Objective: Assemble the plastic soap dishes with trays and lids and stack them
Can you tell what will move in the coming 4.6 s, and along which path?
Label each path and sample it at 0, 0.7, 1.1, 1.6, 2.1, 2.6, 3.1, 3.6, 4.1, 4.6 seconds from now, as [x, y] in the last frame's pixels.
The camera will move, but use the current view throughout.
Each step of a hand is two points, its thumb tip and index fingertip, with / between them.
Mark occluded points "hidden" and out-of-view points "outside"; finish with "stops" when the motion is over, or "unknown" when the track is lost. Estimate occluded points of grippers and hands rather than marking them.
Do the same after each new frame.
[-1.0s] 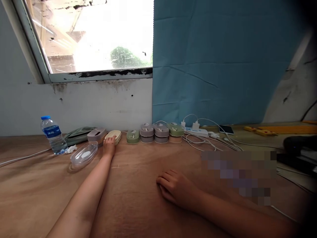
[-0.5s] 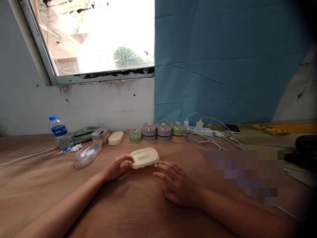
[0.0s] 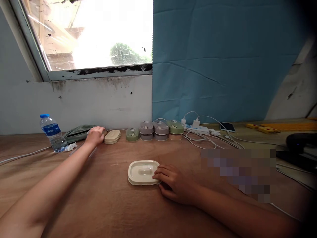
cream soap dish base: [145, 172] [145, 172] [144, 181] [144, 182] [144, 182] [144, 183] [142, 184] [144, 182] [143, 183] [142, 185]
grey slotted soap tray: [98, 133] [129, 141] [144, 169] [144, 171] [144, 172] [144, 172] [142, 175] [144, 175] [143, 176] [142, 177]
clear plastic soap dish lid: [83, 152] [83, 152] [83, 152] [83, 152] [83, 152] [100, 148] [139, 147] [143, 166] [143, 168] [142, 169]
left hand: [104, 135]/[106, 132] [122, 153]/[120, 143] [129, 176]/[135, 169] [119, 163]/[124, 156] [89, 151]/[87, 145] [98, 143]/[94, 144] [136, 161]/[128, 158] [118, 153]/[117, 151] [133, 166]/[128, 158] [132, 166]/[131, 158]
right hand: [163, 185]/[153, 180] [164, 182]/[153, 163] [162, 184]/[152, 168] [163, 183]/[153, 173] [164, 183]/[154, 174] [162, 184]/[152, 172] [147, 169]/[150, 145] [155, 177]/[148, 156] [151, 183]/[145, 160] [161, 189]/[143, 166]

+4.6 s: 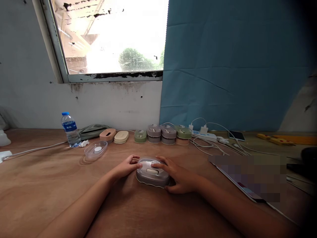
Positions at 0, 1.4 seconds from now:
grey slotted soap tray: [153, 175] [139, 134]
clear plastic soap dish lid: [153, 168] [139, 129]
left hand: [143, 164]/[141, 158] [119, 149]/[119, 149]
right hand: [169, 188]/[153, 165] [134, 136]/[138, 128]

